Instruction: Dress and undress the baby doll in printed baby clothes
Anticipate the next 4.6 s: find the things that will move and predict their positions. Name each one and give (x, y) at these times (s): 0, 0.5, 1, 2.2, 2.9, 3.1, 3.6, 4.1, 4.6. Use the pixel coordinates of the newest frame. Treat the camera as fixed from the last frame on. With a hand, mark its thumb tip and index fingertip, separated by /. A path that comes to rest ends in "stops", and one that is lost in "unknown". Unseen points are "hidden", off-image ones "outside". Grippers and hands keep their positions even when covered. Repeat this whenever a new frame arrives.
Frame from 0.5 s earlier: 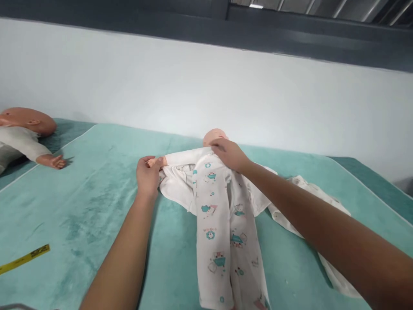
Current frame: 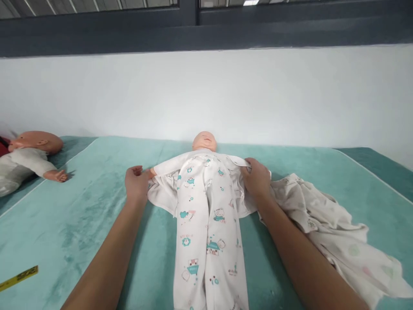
printed baby pants: (208, 232) (208, 232) (208, 232) (200, 236) (199, 255) (197, 261) (196, 271) (195, 287) (201, 293)
baby doll with white cloth body: (205, 159) (202, 160) (195, 161) (201, 170) stops
left hand: (149, 171)/(143, 167) (233, 170)/(233, 163) (220, 160)/(224, 155) (194, 174)/(186, 165) (177, 205)/(179, 199) (181, 223)/(179, 205) (174, 252)/(180, 222) outside/(177, 243) outside/(186, 257)
right hand: (244, 168)/(245, 162) (248, 166)/(243, 166) (256, 165)/(251, 165) (216, 176)/(218, 170) (218, 195)/(224, 197) (217, 212)/(225, 210) (213, 248)/(218, 229) outside/(207, 247) outside/(211, 269)

